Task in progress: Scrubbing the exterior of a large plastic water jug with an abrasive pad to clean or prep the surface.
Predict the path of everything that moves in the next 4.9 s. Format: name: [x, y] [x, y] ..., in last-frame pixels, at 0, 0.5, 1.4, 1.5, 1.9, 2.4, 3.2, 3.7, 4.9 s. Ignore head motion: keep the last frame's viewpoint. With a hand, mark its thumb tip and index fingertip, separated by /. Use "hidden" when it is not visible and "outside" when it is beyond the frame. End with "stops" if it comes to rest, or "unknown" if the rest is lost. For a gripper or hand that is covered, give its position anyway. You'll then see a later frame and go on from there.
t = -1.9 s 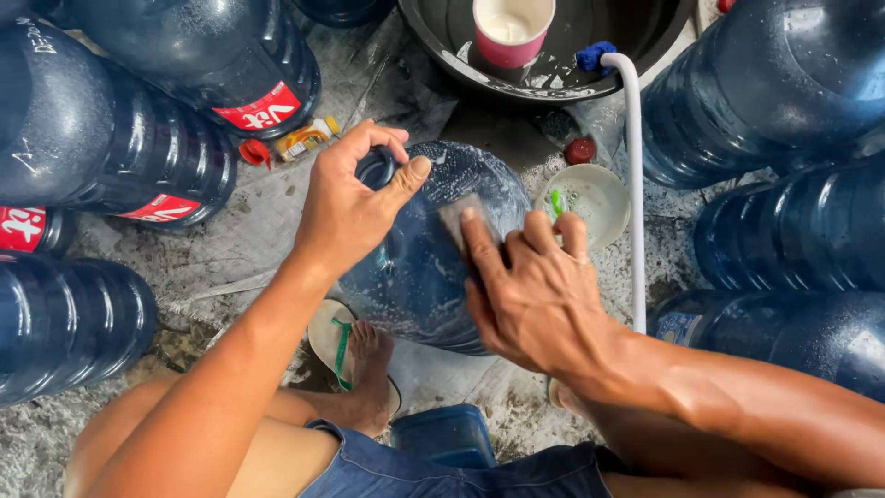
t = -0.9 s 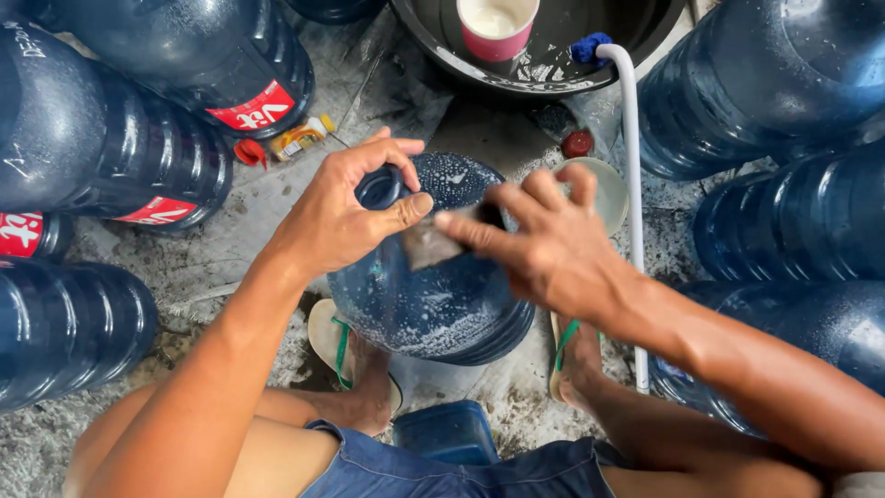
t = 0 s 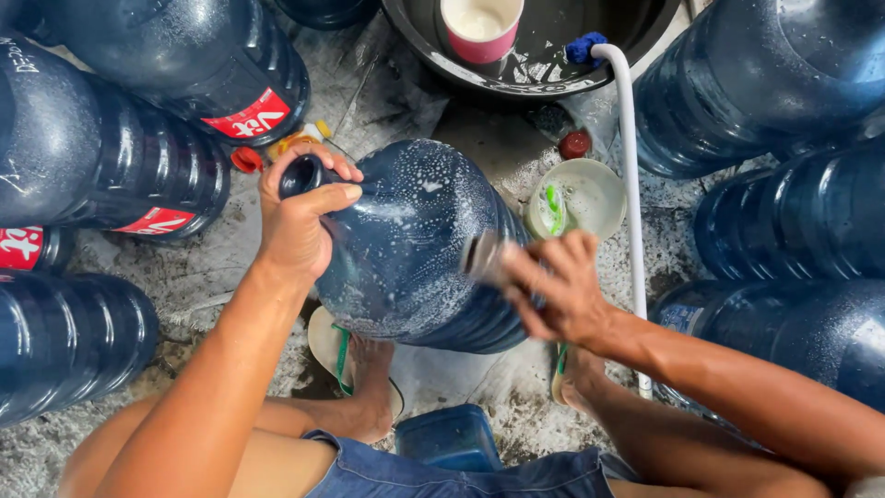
large blue plastic water jug: [420, 246] [421, 242] [414, 251] [410, 252] [413, 253] [417, 253] [407, 270] [405, 271] [408, 285]
brown abrasive scrubbing pad: [489, 261] [507, 233] [462, 316] [480, 269] [473, 255] [495, 214] [493, 252] [475, 258] [486, 284]
left hand: [362, 189]/[327, 169] [354, 187]/[320, 164] [362, 207]/[327, 175] [363, 207]/[327, 175] [358, 203]/[325, 174] [356, 204]/[325, 173] [331, 185]/[302, 167] [338, 184]/[310, 168] [361, 203]/[338, 183]
right hand: [513, 293]/[497, 259] [518, 274]/[507, 236] [498, 319]/[477, 289] [505, 299]/[485, 265] [495, 293]/[476, 250] [502, 261]/[496, 213] [503, 300]/[489, 256] [491, 299]/[477, 248] [517, 314]/[482, 258]

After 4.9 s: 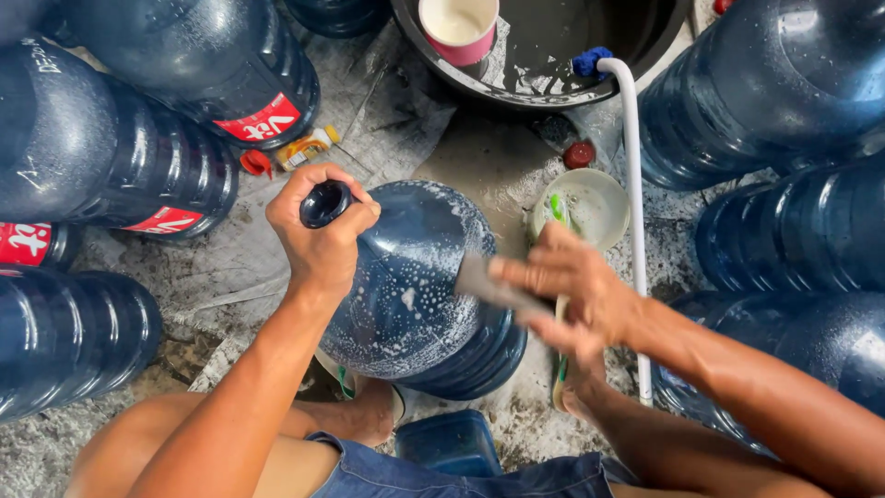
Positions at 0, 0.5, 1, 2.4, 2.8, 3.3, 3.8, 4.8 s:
large blue plastic water jug: [418, 286] [431, 301] [440, 338] [397, 324] [406, 293] [420, 290] [414, 292] [411, 313]
brown abrasive scrubbing pad: [495, 286] [493, 221] [457, 238] [459, 347] [432, 378] [473, 340] [506, 290] [440, 391]
left hand: [374, 205]/[352, 185] [420, 229]/[405, 212] [465, 254]/[440, 247] [388, 227]/[360, 227] [363, 199]/[334, 191] [377, 243]/[347, 208] [363, 219]/[335, 210] [359, 285]/[347, 254]
right hand: [525, 316]/[491, 261] [493, 270]/[483, 216] [453, 251]/[447, 245] [462, 393]/[484, 348] [446, 396]/[455, 366] [478, 367]/[486, 330] [490, 335]/[518, 291] [469, 417]/[476, 370]

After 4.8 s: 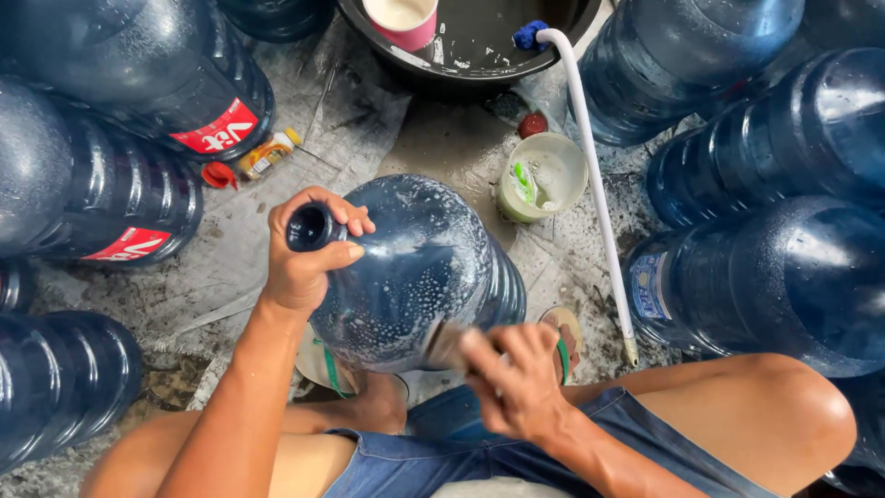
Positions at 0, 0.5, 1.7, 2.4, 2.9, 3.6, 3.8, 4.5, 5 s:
large blue plastic water jug: [412, 273] [413, 280] [409, 281] [414, 301] [416, 308] [417, 303] [408, 299] [425, 306] [407, 264]
brown abrasive scrubbing pad: [448, 347] [452, 353] [486, 311] [457, 315] [459, 294] [485, 213] [497, 293] [484, 216] [418, 339]
left hand: [360, 252]/[343, 226] [345, 206]/[311, 202] [356, 238]/[337, 224] [394, 268]/[383, 251] [403, 277]/[384, 261] [395, 263]/[380, 249] [365, 260]/[350, 241] [396, 273]/[377, 251] [334, 218]/[309, 209]
right hand: [479, 366]/[478, 320] [474, 365]/[464, 331] [487, 340]/[495, 292] [463, 344]/[469, 283] [458, 334]/[460, 273] [481, 247]/[473, 211] [495, 320]/[505, 270] [495, 228]/[482, 215] [431, 368]/[437, 329]

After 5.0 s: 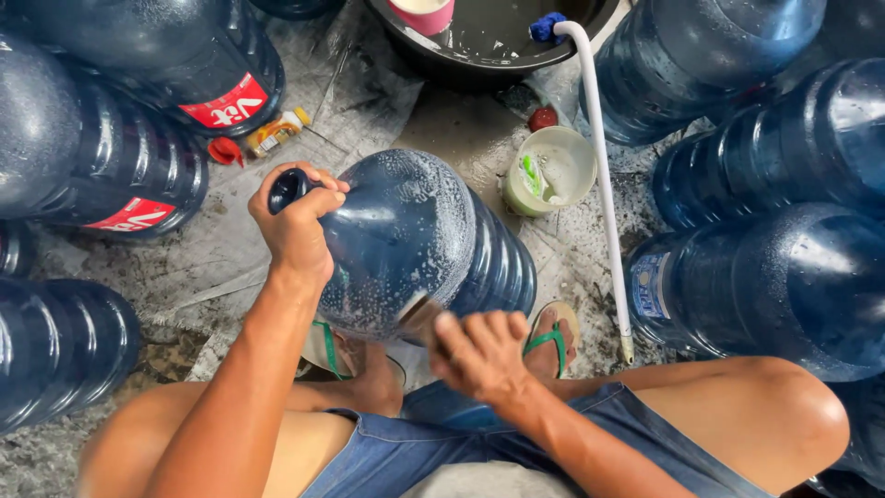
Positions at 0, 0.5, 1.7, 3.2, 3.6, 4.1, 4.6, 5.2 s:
large blue plastic water jug: [415, 246] [416, 250] [417, 244] [413, 253] [417, 244] [410, 263] [412, 269] [422, 263]
brown abrasive scrubbing pad: [422, 321] [471, 323] [580, 188] [471, 196] [489, 231] [467, 272] [473, 278] [495, 225]
left hand: [344, 195]/[320, 185] [344, 201]/[325, 193] [351, 202]/[314, 193] [335, 217]/[301, 214] [339, 242]/[299, 220] [304, 245]/[273, 247] [307, 252]/[278, 248] [339, 260]/[298, 250]
right hand: [433, 351]/[441, 312] [454, 352]/[488, 311] [575, 210]/[575, 193] [475, 237]/[473, 202] [477, 275]/[491, 231] [460, 310]/[471, 263] [465, 316]/[478, 271] [487, 276]/[499, 233]

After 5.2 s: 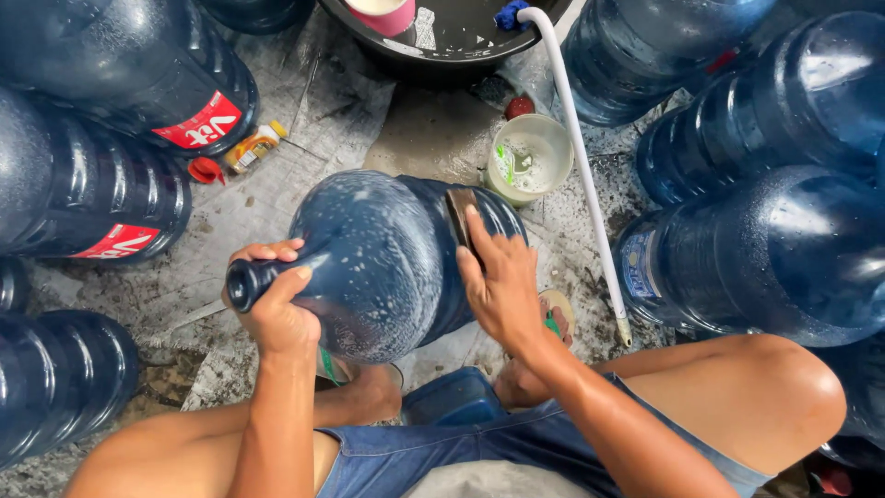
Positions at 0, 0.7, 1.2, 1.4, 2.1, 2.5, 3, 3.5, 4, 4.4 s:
brown abrasive scrubbing pad: [463, 219] [445, 202] [447, 200] [452, 265] [453, 265] [456, 206] [465, 310] [482, 255] [480, 253] [486, 223]
left hand: [308, 268]/[266, 262] [311, 256]/[269, 262] [321, 260]/[280, 265] [307, 260]/[267, 266] [296, 258]/[262, 263] [305, 261]/[268, 265] [283, 260]/[251, 267] [305, 244]/[271, 251] [325, 264]/[285, 263] [332, 265]/[289, 264]
right hand: [460, 271]/[469, 226] [452, 243]/[455, 203] [452, 235]/[453, 196] [446, 315]/[455, 262] [453, 311]/[457, 264] [463, 229]/[461, 200] [458, 338]/[469, 295] [484, 295]/[489, 254] [472, 292]/[480, 246] [479, 259]/[483, 215]

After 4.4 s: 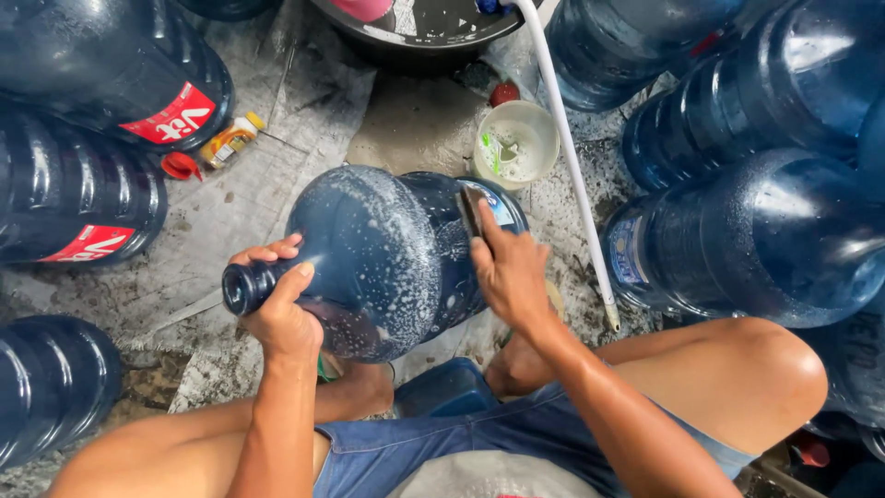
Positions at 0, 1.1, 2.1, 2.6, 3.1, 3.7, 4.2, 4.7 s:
brown abrasive scrubbing pad: [472, 213] [467, 236] [465, 228] [465, 271] [474, 224] [470, 208] [516, 149] [496, 174]
left hand: [313, 262]/[268, 262] [334, 257]/[290, 251] [325, 263]/[281, 261] [304, 243]/[264, 249] [321, 259]/[279, 257] [338, 265]/[295, 261] [344, 271]/[307, 261] [291, 248]/[266, 257]
right hand: [465, 250]/[468, 205] [470, 274]/[474, 223] [468, 262]/[470, 216] [461, 312]/[474, 261] [470, 261]/[477, 214] [472, 245]/[473, 199] [519, 181]/[507, 161] [508, 167]/[516, 175]

